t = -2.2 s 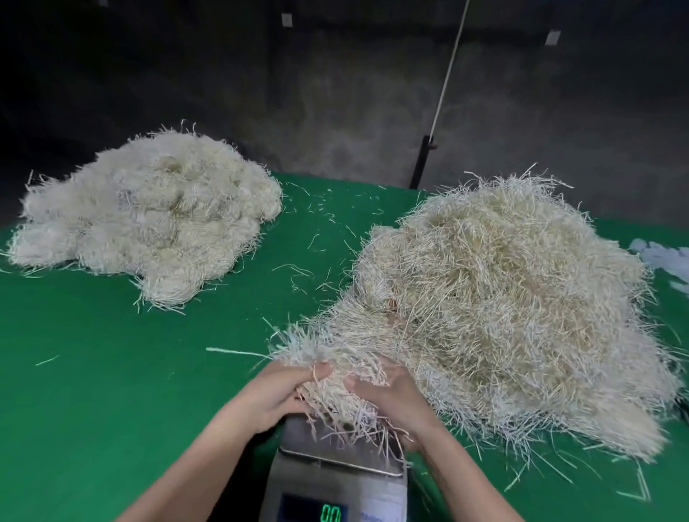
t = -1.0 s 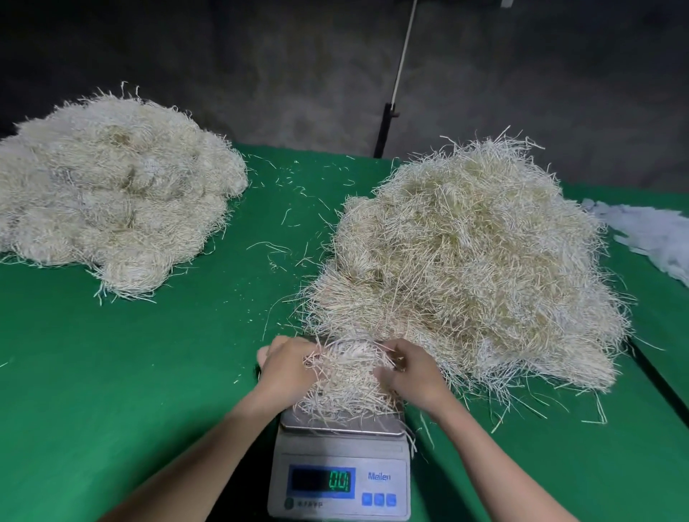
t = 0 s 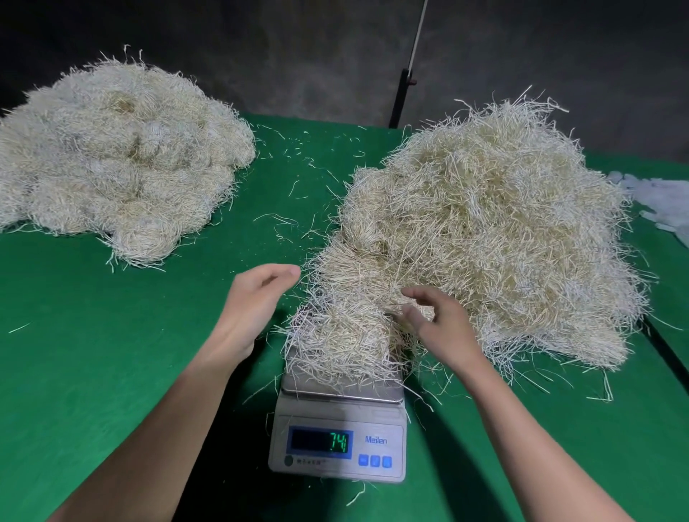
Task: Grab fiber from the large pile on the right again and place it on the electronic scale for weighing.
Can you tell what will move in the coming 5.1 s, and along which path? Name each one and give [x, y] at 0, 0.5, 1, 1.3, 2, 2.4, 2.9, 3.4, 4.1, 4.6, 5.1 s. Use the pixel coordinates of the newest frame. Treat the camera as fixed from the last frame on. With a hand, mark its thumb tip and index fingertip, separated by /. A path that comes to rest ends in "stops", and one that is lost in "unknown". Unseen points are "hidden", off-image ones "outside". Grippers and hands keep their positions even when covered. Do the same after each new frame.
small pale fiber tuft: hidden hidden hidden [471, 259] [457, 197] [453, 203] [435, 207] [456, 166] [437, 164] [423, 210] [375, 207]
left hand: [297, 272]/[304, 267] [318, 271]/[321, 270] [413, 238]/[418, 236] [472, 242]/[480, 230] [460, 176]/[471, 175] [457, 226]/[448, 198] [421, 197]/[416, 193] [460, 150]/[467, 145] [441, 125]/[432, 125] [432, 230]/[436, 225] [355, 171]/[361, 180]
right hand: [402, 304]/[398, 289] [408, 308]/[401, 297] [499, 266]/[517, 230] [497, 246]/[486, 234] [455, 239]/[455, 170] [480, 229]/[477, 173] [499, 233]/[505, 199] [444, 198]/[473, 116] [422, 211]/[446, 128] [430, 185]/[428, 161] [386, 239]/[394, 199]

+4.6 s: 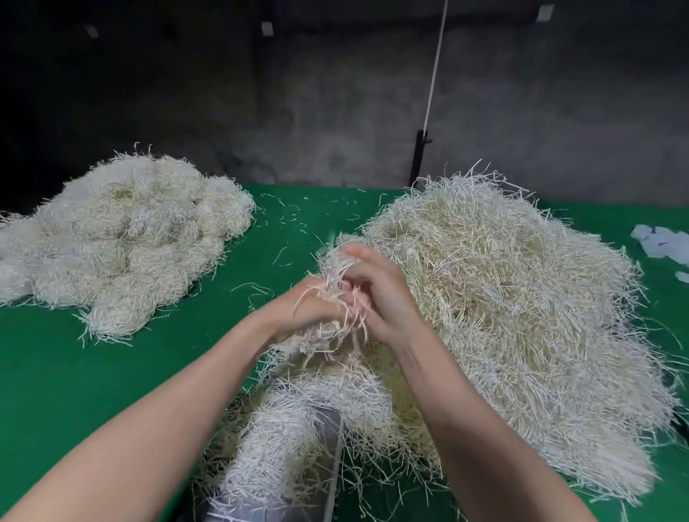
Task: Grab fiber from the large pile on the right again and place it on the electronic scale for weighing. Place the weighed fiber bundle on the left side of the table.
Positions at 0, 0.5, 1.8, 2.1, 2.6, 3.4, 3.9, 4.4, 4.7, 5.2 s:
pale shredded fiber bundle: [274, 447] [274, 447] [253, 462] [224, 459] [224, 459] [224, 459] [232, 457] [217, 405] [217, 370] [230, 349]
small pale fiber tuft: [336, 301] [264, 305] [263, 430] hidden hidden hidden hidden hidden hidden hidden
left hand: [352, 321]/[352, 317] [256, 263]/[258, 274] [239, 430]/[256, 413] [196, 394]/[210, 378] [194, 375]/[195, 370] [201, 373]/[204, 370] [233, 405]/[246, 396] [223, 360]/[256, 371] [229, 328]/[274, 342] [249, 274]/[261, 284]
right hand: [339, 275]/[337, 249] [263, 346]/[272, 300] [294, 467]/[287, 407] [275, 476]/[280, 381] [307, 433]/[282, 371] [299, 428]/[272, 379] [226, 506]/[248, 397] [238, 417]/[238, 367] [202, 343]/[244, 289] [224, 307]/[248, 297]

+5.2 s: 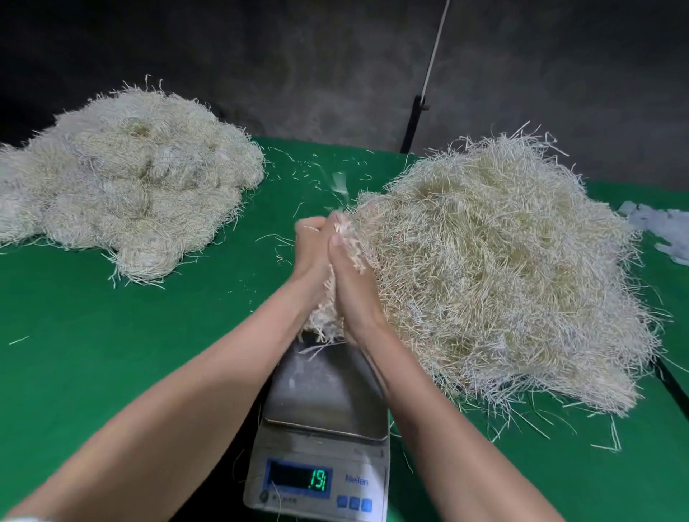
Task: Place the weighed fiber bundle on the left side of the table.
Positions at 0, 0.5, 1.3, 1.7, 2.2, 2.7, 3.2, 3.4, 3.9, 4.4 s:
pale shredded fiber bundle: [335, 274] [362, 280] [344, 290] [359, 317] [358, 283] [371, 310] [382, 287] [351, 290] [376, 313] [369, 314]
left hand: [337, 211]/[341, 223] [345, 243]/[364, 262] [341, 268]/[351, 263] [370, 259]/[384, 286] [354, 256]/[365, 272] [355, 300]/[365, 297] [366, 253]/[383, 265] [349, 248]/[362, 273] [351, 260]/[365, 283] [358, 276]/[370, 288]
right hand: [326, 238]/[330, 233] [393, 226]/[407, 229] [351, 266]/[338, 297] [367, 249]/[353, 240] [373, 260]/[364, 287] [390, 289]/[384, 269] [412, 253]/[402, 255] [362, 287]/[356, 295] [391, 272]/[379, 288] [378, 270]/[374, 274]

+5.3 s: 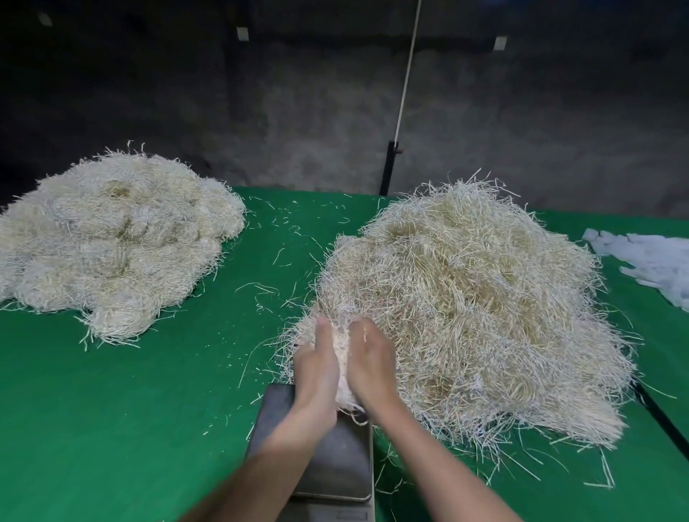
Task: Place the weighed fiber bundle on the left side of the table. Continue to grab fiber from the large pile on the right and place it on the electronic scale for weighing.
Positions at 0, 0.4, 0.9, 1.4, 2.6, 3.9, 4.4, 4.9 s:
pale shredded fiber bundle: [343, 364] [343, 373] [346, 386] [349, 349] [313, 368] hidden [63, 312] [63, 312]
left hand: [321, 315]/[337, 337] [334, 323]/[348, 341] [345, 350]/[350, 363] [309, 301]/[319, 309] [315, 356]/[311, 363] unknown
right hand: [353, 314]/[339, 332] [361, 325]/[337, 336] [360, 335]/[340, 344] [378, 302]/[365, 313] [335, 329]/[352, 336] unknown

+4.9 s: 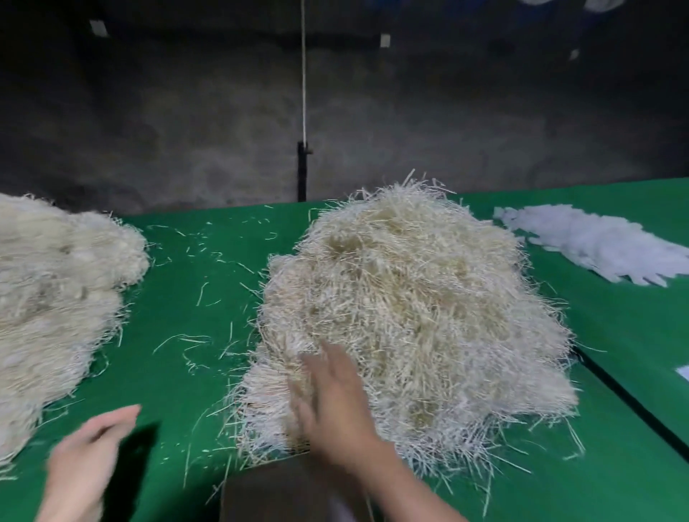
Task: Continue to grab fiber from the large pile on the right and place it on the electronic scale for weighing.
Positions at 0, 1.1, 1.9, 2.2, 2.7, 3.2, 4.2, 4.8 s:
pale shredded fiber bundle: hidden [382, 276] [355, 269] [339, 294] [356, 293] [339, 276] [338, 288] [317, 265]
left hand: [153, 409]/[153, 394] [392, 306]/[345, 264] [345, 253]/[316, 221] [294, 293]/[295, 279] [368, 293]/[313, 283] [303, 313]/[308, 295] [320, 260]/[315, 253] [305, 219]/[299, 224]
right hand: [297, 388]/[301, 340] [438, 231]/[436, 216] [378, 286]/[356, 238] [384, 311]/[379, 306] [380, 272]/[387, 280] [405, 224]/[413, 196] [411, 318]/[395, 278] [393, 340]/[384, 326]

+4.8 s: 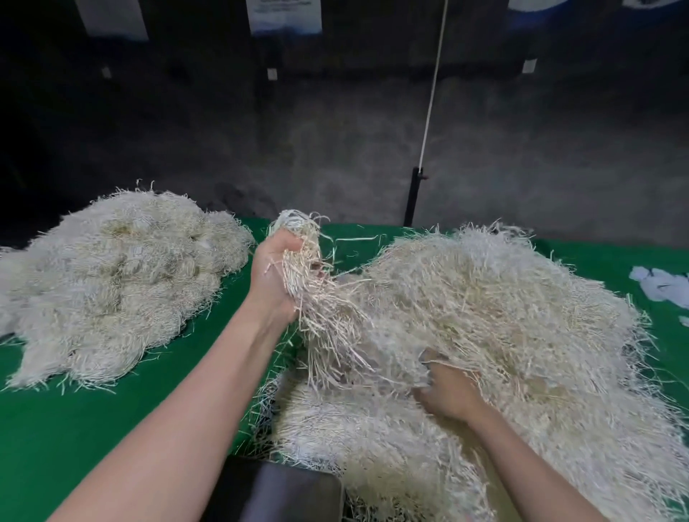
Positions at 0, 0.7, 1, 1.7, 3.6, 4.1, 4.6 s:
pale shredded fiber bundle: [314, 288] [361, 349] [351, 320] [302, 291] [207, 348] [246, 479] [248, 457]
left hand: [312, 244]/[304, 247] [367, 387]/[367, 342] [359, 298]/[358, 289] [295, 243]/[285, 246] [199, 300]/[201, 308] [261, 521]/[260, 453] [241, 444]/[260, 444]
right hand: [417, 389]/[414, 370] [380, 341]/[367, 310] [396, 351]/[390, 323] [382, 360]/[391, 258] [231, 337]/[185, 358] unknown

